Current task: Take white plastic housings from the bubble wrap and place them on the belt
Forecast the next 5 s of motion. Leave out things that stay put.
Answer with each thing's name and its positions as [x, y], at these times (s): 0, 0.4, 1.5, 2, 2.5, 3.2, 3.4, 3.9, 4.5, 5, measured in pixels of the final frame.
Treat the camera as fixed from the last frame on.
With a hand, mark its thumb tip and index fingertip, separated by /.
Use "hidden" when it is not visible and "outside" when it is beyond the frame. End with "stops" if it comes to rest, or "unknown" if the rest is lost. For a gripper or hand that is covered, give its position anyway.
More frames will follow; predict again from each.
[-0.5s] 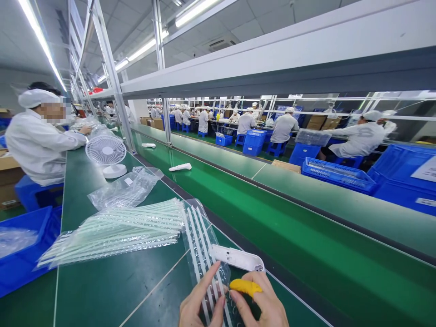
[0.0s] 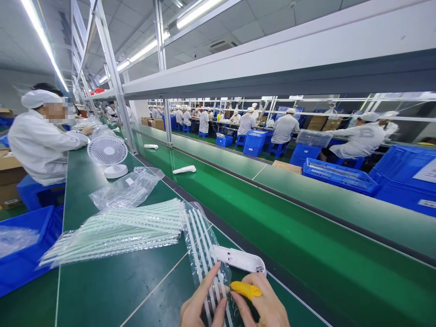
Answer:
white plastic housing: [239, 259] [239, 259] [253, 268] [251, 298] [253, 304] [254, 299] [255, 302] [263, 304] [263, 305] [259, 299]
clear film sheet with white strips: [206, 257] [208, 259] [208, 281] [215, 274] stops
left hand: [221, 291]/[218, 263] [220, 290]/[222, 267] [213, 278]/[216, 277] [227, 296]/[225, 279] [231, 310]/[225, 288] [229, 307]/[226, 288] [229, 311]/[227, 293] [231, 316]/[232, 297] [209, 274]/[215, 273] [206, 270]/[212, 271]
right hand: [239, 286]/[233, 291] [238, 284]/[233, 290] [266, 271]/[258, 266] [265, 291]/[259, 297] [281, 305]/[265, 299] [277, 304]/[271, 287] [279, 306]/[272, 287] [286, 307]/[279, 287] [278, 309]/[275, 292] [280, 315]/[274, 293]

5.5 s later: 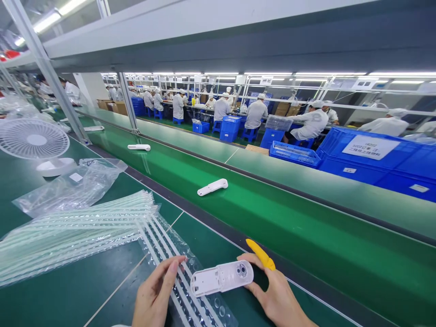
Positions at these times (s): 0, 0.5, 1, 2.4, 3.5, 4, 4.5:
white plastic housing: [222, 278] [265, 231] [403, 310] stops
white plastic housing: [213, 187] [213, 187] [213, 187] [213, 187] [277, 218] [285, 240] [291, 242]
clear film sheet with white strips: [180, 271] [183, 273] [182, 273] [144, 232] [193, 274] stops
left hand: [179, 260]/[183, 258] [193, 271]/[183, 244] [194, 280]/[191, 253] [161, 216]/[166, 197] [208, 280]/[215, 278] [206, 278]/[212, 275] [206, 276]/[211, 275]
right hand: [246, 272]/[240, 259] [276, 237]/[276, 227] [209, 267]/[203, 274] [225, 249]/[225, 251] [284, 225]/[284, 233] [259, 237]/[259, 248] [306, 249]/[307, 260]

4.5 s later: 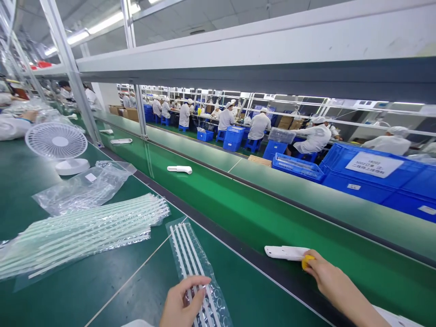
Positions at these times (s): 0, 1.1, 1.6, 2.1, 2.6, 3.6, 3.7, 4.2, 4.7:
white plastic housing: [291, 253] [231, 290] [237, 300] [239, 307] [239, 304] [276, 243] outside stops
clear film sheet with white strips: [195, 273] [204, 278] [204, 278] [204, 278] [204, 278] [205, 285] [205, 285] [205, 283] [203, 281]
left hand: [207, 280]/[211, 281] [213, 301]/[211, 284] [213, 320]/[215, 292] [217, 326]/[218, 297] [217, 324]/[218, 296] [213, 305]/[213, 278] [213, 302]/[212, 276] [213, 298]/[211, 270] [214, 296]/[212, 271]
right hand: [306, 263]/[308, 275] [257, 310]/[243, 300] [267, 299]/[272, 318] [274, 313]/outside [277, 303]/[276, 324] [273, 255]/[271, 240] [255, 265]/[249, 260] [224, 286]/[228, 293] [229, 293]/[225, 290]

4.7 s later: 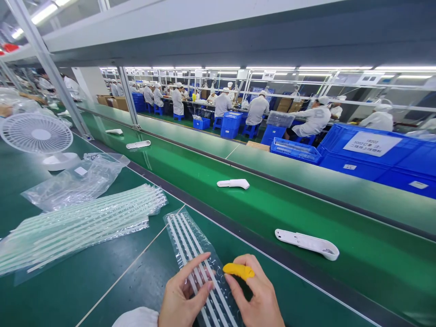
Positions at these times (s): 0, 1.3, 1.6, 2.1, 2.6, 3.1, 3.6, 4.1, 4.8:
white plastic housing: [233, 183] [252, 191] [257, 197] [249, 223] [233, 272] [238, 277] [237, 277] [239, 274] [245, 271]
clear film sheet with white strips: [200, 267] hidden hidden [192, 261] stops
right hand: [228, 273]/[224, 270] [257, 194]/[255, 194] [258, 196]/[261, 201] unknown

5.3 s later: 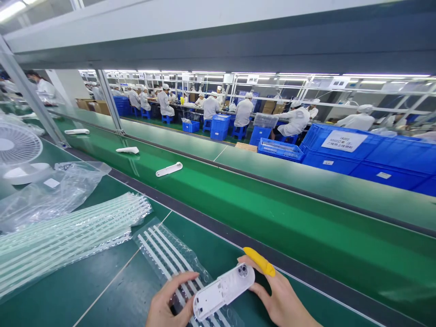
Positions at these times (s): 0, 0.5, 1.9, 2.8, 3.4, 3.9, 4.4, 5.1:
white plastic housing: [224, 291] [230, 278] [390, 290] stops
white plastic housing: [169, 169] [169, 169] [169, 169] [169, 169] [169, 169] [169, 169] [169, 169] [248, 203]
left hand: [192, 290]/[196, 276] [197, 288]/[196, 275] [197, 290]/[193, 259] [197, 286]/[196, 270] [199, 289]/[197, 273] [200, 285]/[199, 274] [198, 284]/[197, 272] [194, 280]/[195, 276]
right hand: [249, 279]/[241, 262] [249, 278]/[242, 260] [229, 237]/[226, 234] [209, 270]/[211, 274] [205, 277]/[205, 289] [207, 277]/[207, 291] [211, 270]/[212, 283] [243, 195]/[244, 195]

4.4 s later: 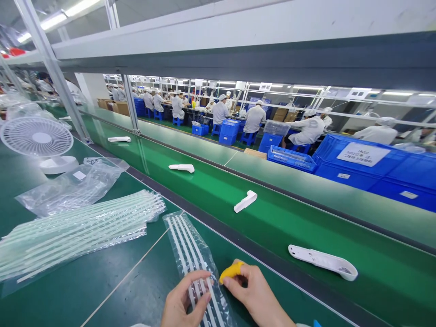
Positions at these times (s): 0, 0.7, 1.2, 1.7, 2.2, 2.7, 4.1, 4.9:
white plastic housing: [245, 202] [260, 211] [236, 265] [230, 284] [231, 283] [229, 282] [232, 285] [232, 303]
left hand: [210, 286]/[209, 274] [205, 282]/[206, 278] [212, 293]/[210, 271] [208, 283]/[213, 293] [203, 277]/[203, 297] [204, 277]/[205, 296] [204, 280]/[209, 294] [196, 274]/[205, 289]
right hand: [224, 274]/[224, 287] [254, 202]/[256, 203] [239, 235]/[239, 250] [239, 246]/[235, 257] [254, 277]/[250, 282] [264, 281]/[242, 275] [256, 290]/[247, 267] [261, 302]/[254, 273]

